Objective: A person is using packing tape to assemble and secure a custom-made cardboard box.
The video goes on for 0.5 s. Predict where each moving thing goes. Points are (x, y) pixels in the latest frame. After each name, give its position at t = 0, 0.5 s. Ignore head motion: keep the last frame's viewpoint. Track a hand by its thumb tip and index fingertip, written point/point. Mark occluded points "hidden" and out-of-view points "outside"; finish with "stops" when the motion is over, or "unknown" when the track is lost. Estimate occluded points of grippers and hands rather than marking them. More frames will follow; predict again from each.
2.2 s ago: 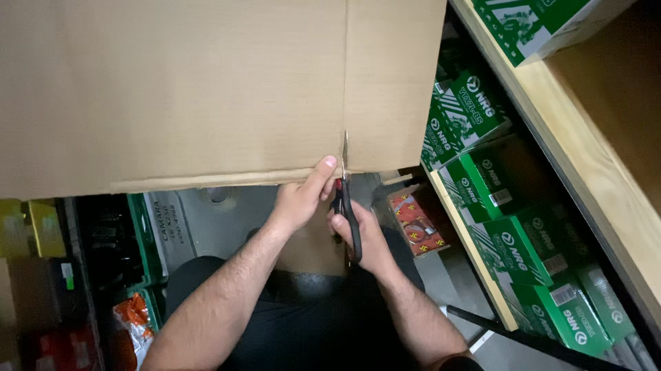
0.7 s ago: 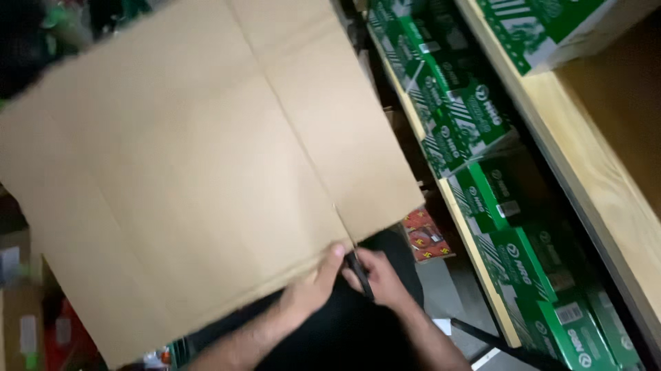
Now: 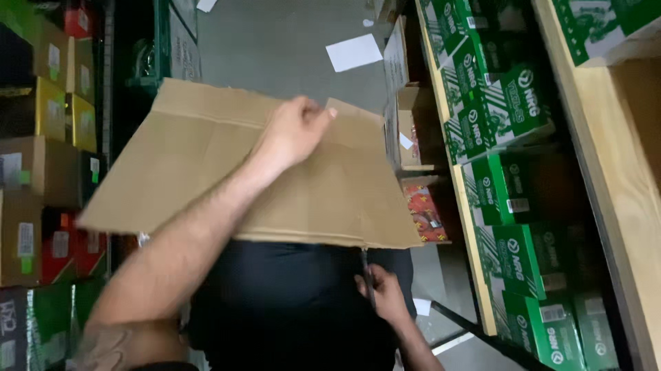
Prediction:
large cardboard sheet: (248, 175) (271, 181)
black and red scissors: (368, 276) (347, 263)
left hand: (333, 115)/(318, 119) (290, 216)/(291, 191)
right hand: (358, 283)/(371, 292) (339, 279)/(353, 288)

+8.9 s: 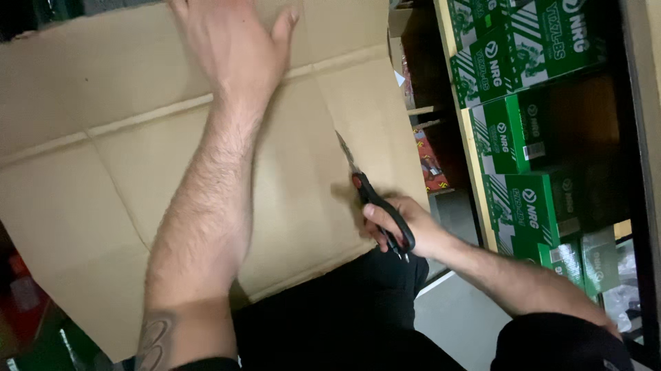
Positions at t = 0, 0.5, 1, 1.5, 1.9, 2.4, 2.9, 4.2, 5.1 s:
large cardboard sheet: hidden (209, 165) (202, 159) (207, 172) (209, 171) (205, 172) (189, 195) (194, 209) (195, 214)
black and red scissors: (369, 196) (370, 173) (386, 224) (365, 200) (365, 198) (362, 184) (358, 201) (358, 216) (359, 209)
right hand: (368, 214)/(374, 238) (377, 193)/(368, 220) (395, 242)/(386, 268) (367, 211)/(356, 238) (360, 212)/(368, 241) (365, 191)/(360, 226) (353, 219)/(364, 242) (353, 243)/(368, 260) (354, 232)/(365, 249)

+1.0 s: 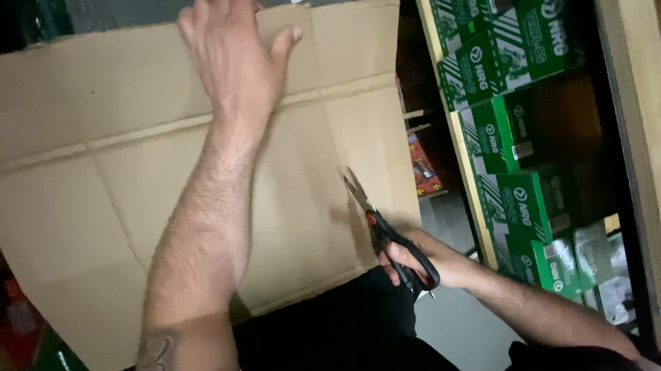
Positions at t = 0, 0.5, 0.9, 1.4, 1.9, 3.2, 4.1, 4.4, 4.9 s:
large cardboard sheet: (196, 175) (202, 189) (203, 187) (200, 187) (184, 211) (190, 225) (191, 230) (195, 227) (196, 227)
black and red scissors: (381, 231) (359, 208) (359, 206) (356, 193) (352, 209) (353, 224) (354, 217) (352, 208) (351, 197)
left hand: (302, 38)/(261, 20) (322, 55)/(280, 46) (316, 57)/(276, 56) (296, 31)/(254, 47) (273, 27)/(240, 58) (295, 50)/(255, 98) (305, 55)/(264, 101) (303, 56)/(265, 100) (296, 53)/(268, 99)
right hand: (391, 249)/(383, 274) (362, 219)/(353, 246) (355, 220)/(364, 248) (359, 200)/(356, 233) (348, 227)/(360, 249) (349, 251)/(365, 267) (350, 240)/(361, 256) (350, 229)/(357, 251) (353, 216)/(351, 239)

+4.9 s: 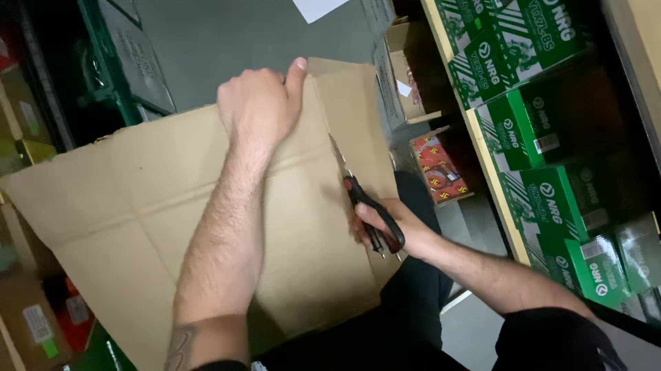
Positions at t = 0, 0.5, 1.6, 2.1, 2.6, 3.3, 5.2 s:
black and red scissors: (357, 195) (354, 190) (356, 184) (356, 176) (357, 164) (358, 157) (373, 180)
narrow cardboard strip: hidden hidden (368, 175) (380, 170) (379, 176) (374, 222) (343, 182)
left hand: (297, 66)/(278, 109) (291, 66)/(273, 107) (299, 69)/(283, 114) (303, 72)/(285, 110) (313, 76)/(290, 112) (314, 75)/(302, 118) unknown
right hand: (359, 213)/(360, 236) (356, 208)/(355, 233) (350, 206)/(367, 234) (350, 195)/(360, 221) (364, 177)/(357, 206) (355, 170)/(353, 199) (364, 184)/(365, 199)

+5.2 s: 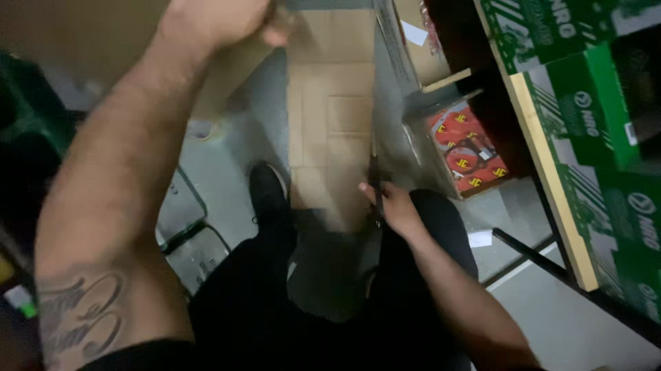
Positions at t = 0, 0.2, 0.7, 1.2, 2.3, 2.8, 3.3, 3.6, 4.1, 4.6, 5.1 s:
large cardboard sheet: hidden (159, 58) (162, 66) (162, 102) stops
black and red scissors: (375, 180) (367, 171) (364, 162) (366, 160) (373, 134) (343, 129) stops
narrow cardboard strip: (349, 165) (349, 165) (349, 165) (349, 165) (349, 165) (349, 165) (358, 180) (360, 192) (348, 195) (304, 85) (305, 102)
medium creased cardboard piece with flaps: (320, 108) (320, 108) (320, 108) (325, 93) (282, 130) (282, 151) (268, 146) (268, 145) (271, 145) (274, 152) (270, 147)
right hand: (363, 190)/(368, 204) (356, 184)/(356, 185) (346, 167)/(369, 158) (360, 187)/(372, 192) (360, 151)/(383, 153) (383, 173)/(391, 163) (355, 161)/(375, 152) (374, 165)/(384, 150) (346, 198)/(355, 196) (306, 99)/(303, 88) (290, 99)/(301, 100)

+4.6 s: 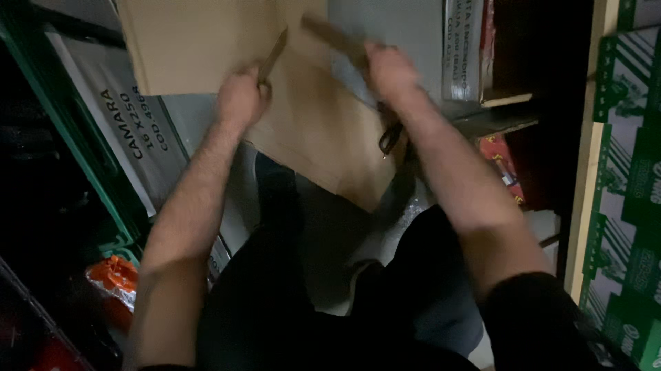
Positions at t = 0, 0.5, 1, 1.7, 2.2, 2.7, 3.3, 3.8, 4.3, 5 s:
black and red scissors: (391, 137) (391, 137) (391, 137) (391, 137) (415, 75) (396, 115) (373, 205) stops
narrow cardboard strip: (356, 52) (345, 68) (327, 69) (388, 102) (380, 130) (352, 170) (324, 230) (342, 177) (341, 196) (339, 36)
medium creased cardboard piece with flaps: (315, 129) (315, 125) (319, 131) (308, 82) (311, 85) (318, 90) (352, 104) (338, 95) (341, 99) (305, 92)
left hand: (265, 86)/(264, 82) (276, 64)/(271, 19) (271, 78)/(257, 62) (248, 29)/outside (251, 30)/(243, 8) (250, 29)/(252, 0) (288, 51)/(292, 24) (250, 45)/(260, 54) (258, 45)/(237, 45) (244, 78)/(235, 70)
right hand: (369, 75)/(368, 59) (342, 65)/(350, 70) (329, 76)/(329, 75) (401, 73)/(401, 86) (385, 127)/(398, 135) (363, 165)/(374, 183) (333, 223)/(350, 231) (350, 175)/(350, 171) (344, 178)/(354, 187) (367, 34)/(365, 43)

